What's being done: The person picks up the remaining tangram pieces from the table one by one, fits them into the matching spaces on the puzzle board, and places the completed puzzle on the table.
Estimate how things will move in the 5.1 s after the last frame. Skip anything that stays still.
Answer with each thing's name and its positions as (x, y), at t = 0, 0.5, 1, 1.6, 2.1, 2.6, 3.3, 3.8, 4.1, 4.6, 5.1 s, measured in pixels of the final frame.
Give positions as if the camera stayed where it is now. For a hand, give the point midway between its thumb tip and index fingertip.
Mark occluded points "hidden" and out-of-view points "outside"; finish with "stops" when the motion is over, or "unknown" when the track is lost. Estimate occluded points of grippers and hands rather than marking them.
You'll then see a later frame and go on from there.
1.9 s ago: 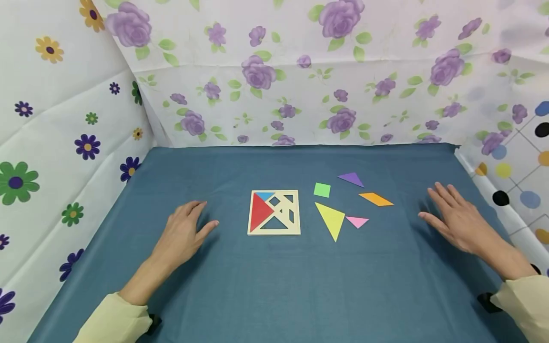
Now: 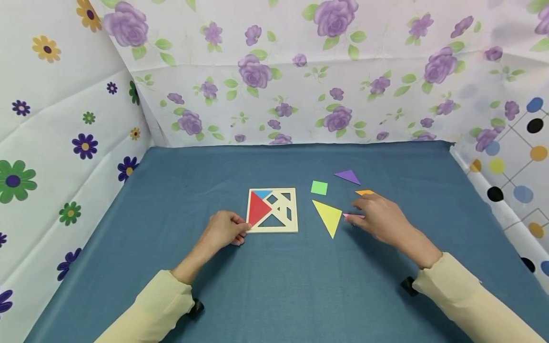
large yellow triangle tangram piece: (329, 215) (329, 215) (329, 216) (327, 215) (326, 215) (325, 215) (324, 214) (324, 212) (319, 210) (303, 205) (290, 206)
right hand: (343, 213) (335, 218) (332, 220) (329, 220) (326, 220) (326, 219) (325, 213) (321, 202) (317, 201) (301, 194) (286, 192)

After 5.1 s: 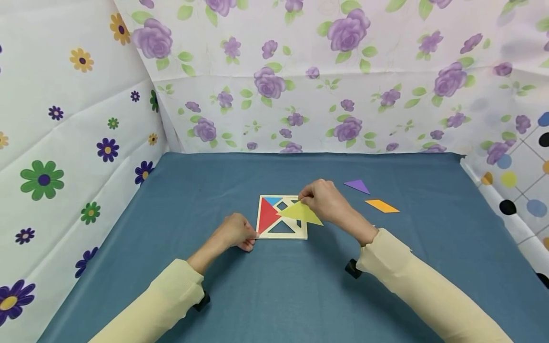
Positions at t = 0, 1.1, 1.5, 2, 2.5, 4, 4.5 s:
large yellow triangle tangram piece: (300, 212) (285, 219) (284, 222) (285, 226) (283, 228) stops
right hand: (297, 199) (281, 206) (280, 209) (281, 213) stops

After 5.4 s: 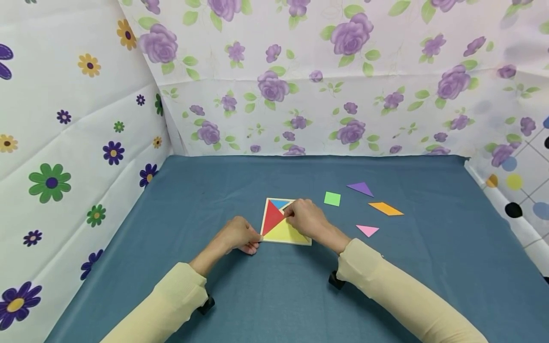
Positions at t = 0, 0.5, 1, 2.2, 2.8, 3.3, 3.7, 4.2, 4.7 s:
right hand: (282, 218) (283, 220) (284, 222) (284, 222) (285, 223) (283, 222) (284, 217) (297, 215) (321, 212)

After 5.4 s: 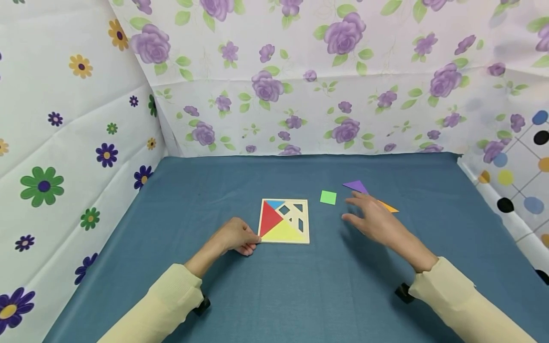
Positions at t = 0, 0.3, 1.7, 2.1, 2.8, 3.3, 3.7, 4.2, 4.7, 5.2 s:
orange parallelogram tangram piece: (387, 207) (387, 207) (387, 207) (379, 206) (377, 205) stops
right hand: (339, 207) (346, 203) (372, 205) (371, 205) stops

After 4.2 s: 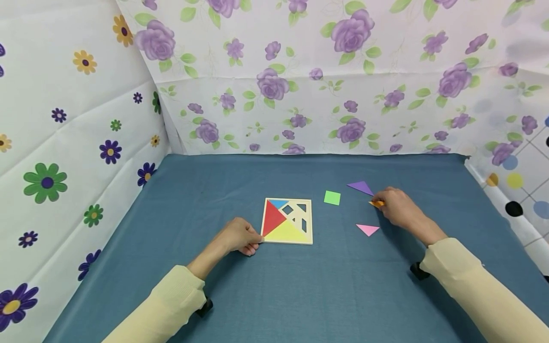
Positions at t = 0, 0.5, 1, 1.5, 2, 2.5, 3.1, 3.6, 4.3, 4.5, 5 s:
orange parallelogram tangram piece: (379, 204) (380, 204) (381, 204) (381, 204) (383, 201) (390, 201) (395, 205) (404, 210) (415, 213) (417, 214) (419, 215)
right hand: (370, 204) (372, 203) (372, 203) (371, 203) (375, 200) (377, 199) (383, 197) (391, 197) (407, 201) (410, 202) (414, 206)

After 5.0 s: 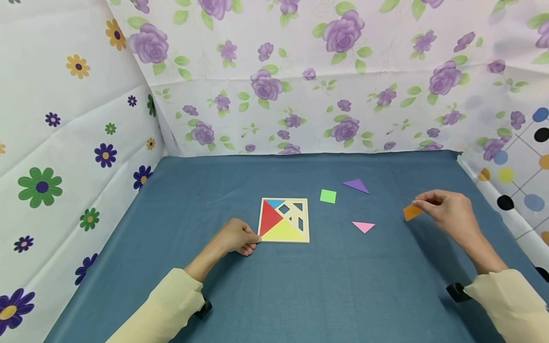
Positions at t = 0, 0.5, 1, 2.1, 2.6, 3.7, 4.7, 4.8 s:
orange parallelogram tangram piece: (413, 211) (415, 214) (417, 212) (399, 204) (385, 197) (351, 193) (320, 202) (318, 203)
right hand: (408, 202) (412, 206) (417, 202) (399, 192) (385, 183) (347, 177) (315, 185) (313, 186)

